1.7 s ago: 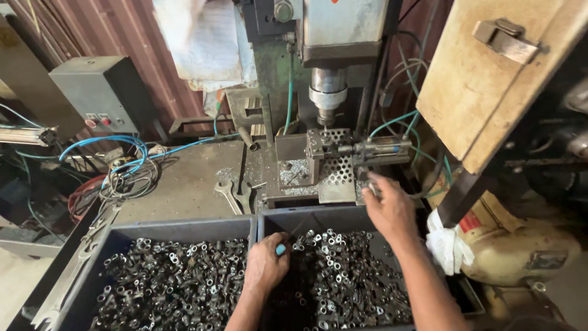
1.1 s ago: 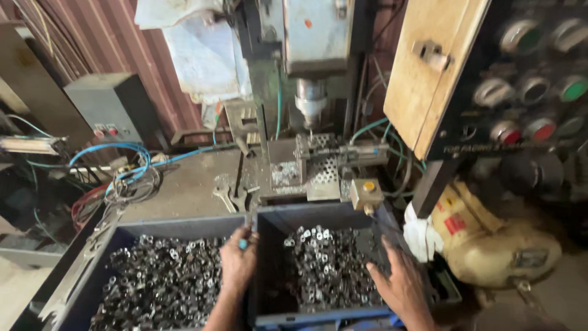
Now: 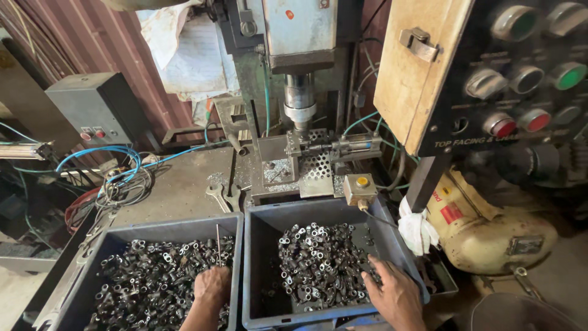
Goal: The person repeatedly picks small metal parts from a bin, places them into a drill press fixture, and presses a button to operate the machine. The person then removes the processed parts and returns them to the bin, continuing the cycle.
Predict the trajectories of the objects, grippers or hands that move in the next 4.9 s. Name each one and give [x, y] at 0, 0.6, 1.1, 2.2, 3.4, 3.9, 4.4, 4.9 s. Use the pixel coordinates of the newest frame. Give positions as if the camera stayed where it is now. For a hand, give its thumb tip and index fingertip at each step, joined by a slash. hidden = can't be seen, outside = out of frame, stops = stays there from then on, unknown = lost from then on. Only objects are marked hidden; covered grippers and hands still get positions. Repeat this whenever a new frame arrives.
blue-handled screwdriver: [219, 256] [213, 253] [210, 254] [335, 243] hidden [288, 186] [278, 237] [279, 240]
small dark metal part: hidden hidden hidden [364, 262] [360, 263] [361, 263] [323, 192] [314, 157]
left hand: [224, 280]/[224, 285] [220, 278]/[219, 283] [220, 274]/[219, 280] [346, 274]/[346, 261] [293, 162]/[292, 171] [284, 195]/[285, 190] [274, 245]/[275, 232] [275, 250]/[276, 233]
right hand: [366, 275]/[372, 257] [366, 272]/[371, 252] [372, 260]/[374, 244] [370, 262]/[360, 253] [364, 272]/[362, 263] [369, 268]/[363, 263] [335, 194]/[333, 191] [324, 157]/[326, 156]

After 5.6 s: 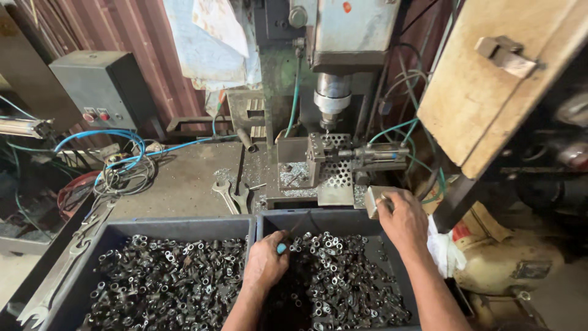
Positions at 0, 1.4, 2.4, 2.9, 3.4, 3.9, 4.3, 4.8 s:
blue-handled screwdriver: [288, 238] [216, 250] hidden hidden [348, 254] [326, 224] [313, 168] [305, 170]
left hand: [285, 247]/[285, 232] [225, 276]/[223, 282] [218, 301]/[214, 302] [213, 298]/[208, 298] [375, 283]/[371, 273] [322, 248]/[321, 216] [310, 168]/[306, 167] [311, 182]/[308, 178]
right hand: [379, 201]/[387, 194] [373, 286]/[378, 268] [372, 284]/[377, 269] [372, 284]/[377, 269] [384, 285]/[378, 263] [374, 287]/[371, 269] [368, 291]/[366, 279] [372, 285]/[368, 279]

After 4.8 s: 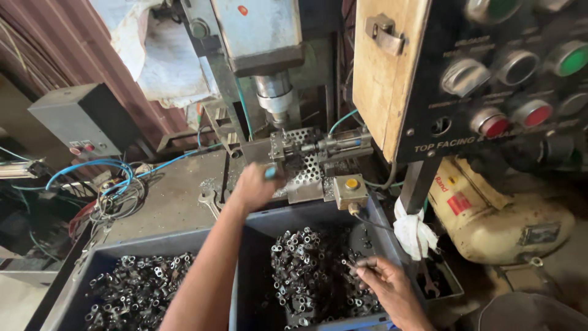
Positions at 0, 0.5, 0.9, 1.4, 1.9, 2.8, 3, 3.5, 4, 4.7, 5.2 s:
blue-handled screwdriver: [275, 169] [271, 250] [273, 251] [272, 247] [268, 238] hidden hidden [191, 262] [339, 261] [346, 265] [325, 250]
small dark metal part: [352, 268] [326, 226] [303, 160] [290, 149] stops
small dark metal part: hidden hidden hidden hidden hidden hidden hidden hidden [352, 272] [356, 271] [373, 247]
left hand: [283, 180]/[280, 177] [270, 254]/[271, 244] [272, 254]/[273, 244] [271, 251]/[272, 242] [268, 244]/[266, 234] [232, 297]/[233, 295] [230, 300]/[233, 296] [217, 274]/[212, 276] [341, 298]/[345, 274] [341, 302]/[349, 274] [325, 280]/[322, 249]
right hand: [360, 273]/[357, 268] [346, 230]/[341, 223] [319, 157]/[321, 157] [303, 182]/[305, 166] [348, 190]/[358, 167] [364, 272]/[369, 251] [364, 273]/[368, 254] [360, 268]/[363, 250] [361, 273]/[354, 268] [361, 268]/[354, 266] [388, 252]/[384, 242]

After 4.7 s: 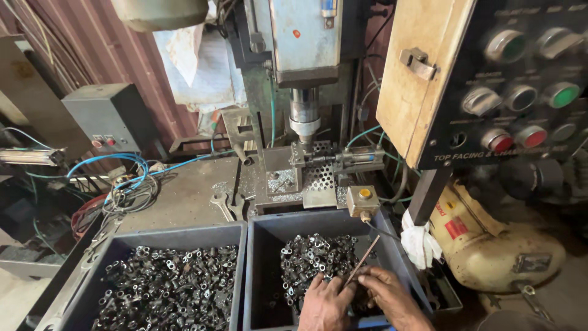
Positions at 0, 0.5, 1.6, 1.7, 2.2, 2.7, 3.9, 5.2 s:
blue-handled screwdriver: [352, 274] [334, 258] hidden hidden [267, 243] [283, 255] [281, 246] [223, 263]
small dark metal part: [362, 279] [380, 258] [390, 262] [390, 261] [388, 244] [322, 177] [309, 159] [309, 159]
left hand: [345, 310]/[354, 283] [332, 286]/[331, 257] [294, 167]/[291, 174] [294, 168]/[291, 175] [271, 250]/[271, 242] [280, 262]/[283, 251] [277, 254]/[276, 244] [227, 288]/[226, 294]
right hand: [364, 280]/[357, 278] [392, 266]/[387, 256] [395, 276]/[395, 270] [395, 276]/[394, 269] [396, 254]/[394, 247] [334, 178]/[335, 177] [374, 189]/[370, 177] [359, 295]/[364, 279]

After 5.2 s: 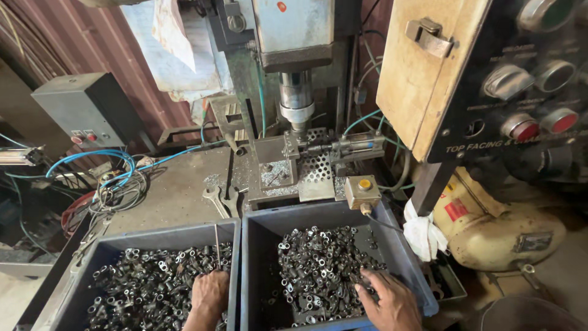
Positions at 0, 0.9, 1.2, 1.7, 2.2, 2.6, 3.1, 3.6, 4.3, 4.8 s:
blue-handled screwdriver: [219, 257] hidden hidden [215, 268] [308, 245] [332, 245] [292, 172] [300, 165] [281, 204] [268, 230]
small dark metal part: hidden hidden hidden hidden [325, 279] [351, 266] [381, 257] [372, 258] [371, 259] [377, 264]
left hand: [224, 283]/[223, 288] [227, 285]/[225, 289] [223, 276]/[224, 280] [220, 281]/[216, 276] [311, 294]/[309, 275] [315, 296]/[325, 257] [283, 174]/[281, 174] [290, 164]/[286, 170] [292, 162]/[290, 165] [275, 229]/[273, 223]
right hand: [359, 287]/[364, 270] [392, 274]/[380, 260] [375, 275]/[375, 258] [385, 264]/[374, 252] [338, 266]/[321, 280] [359, 264]/[354, 255] [379, 270]/[382, 256] [377, 268]/[375, 260] [380, 266]/[378, 260] [383, 266]/[378, 259]

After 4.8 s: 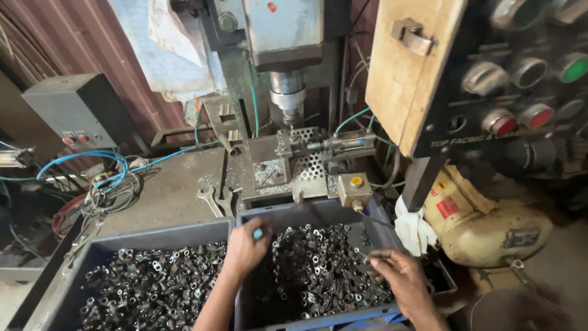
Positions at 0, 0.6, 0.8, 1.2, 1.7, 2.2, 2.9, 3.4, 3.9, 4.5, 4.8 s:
blue-handled screwdriver: [262, 229] [271, 247] [271, 248] [271, 246] [271, 240] [263, 227] [207, 243] [212, 241] [178, 247] [322, 260] [316, 254]
small dark metal part: [369, 260] [310, 168] [306, 157] [302, 151] [297, 147] stops
left hand: [269, 228]/[267, 223] [272, 249]/[271, 239] [271, 250]/[271, 239] [270, 250]/[271, 239] [269, 245]/[268, 235] [264, 236]/[261, 227] [211, 263]/[214, 264] [213, 266]/[216, 257] [211, 246]/[209, 250] [343, 273]/[337, 273] [332, 262]/[320, 241]
right hand: [376, 263]/[371, 256] [318, 165]/[319, 166] [316, 157]/[317, 157] [308, 152]/[306, 152] [351, 190]/[362, 181] [353, 264]/[364, 239] [357, 276]/[362, 258] [358, 274]/[363, 258] [355, 273]/[360, 257] [347, 288]/[346, 263] [352, 279]/[350, 269]

